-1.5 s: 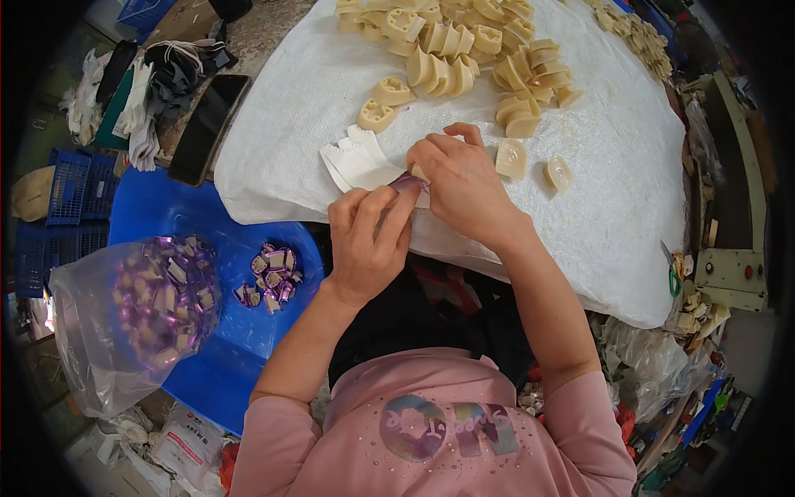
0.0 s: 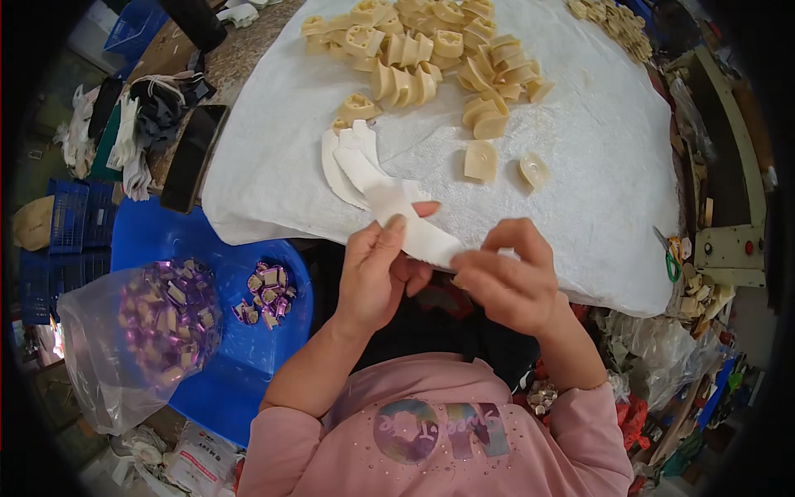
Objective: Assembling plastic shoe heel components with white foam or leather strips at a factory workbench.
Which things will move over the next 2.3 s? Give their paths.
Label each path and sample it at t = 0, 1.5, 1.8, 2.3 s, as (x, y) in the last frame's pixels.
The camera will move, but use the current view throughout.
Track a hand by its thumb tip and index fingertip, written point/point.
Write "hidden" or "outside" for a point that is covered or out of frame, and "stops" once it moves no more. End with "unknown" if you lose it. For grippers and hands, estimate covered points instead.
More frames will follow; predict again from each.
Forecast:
white curved strip with purple backing: (407, 226) (434, 242) (430, 250) (443, 249)
beige plastic shoe heel: (479, 162) (481, 268) (467, 262) (459, 254)
left hand: (395, 216)/(431, 207) (440, 251)/(470, 237) (435, 259)/(457, 240) (431, 255)/(435, 241)
right hand: (461, 281)/(463, 272) (477, 265)/(504, 259) (469, 261)/(487, 246) (476, 272)/(475, 265)

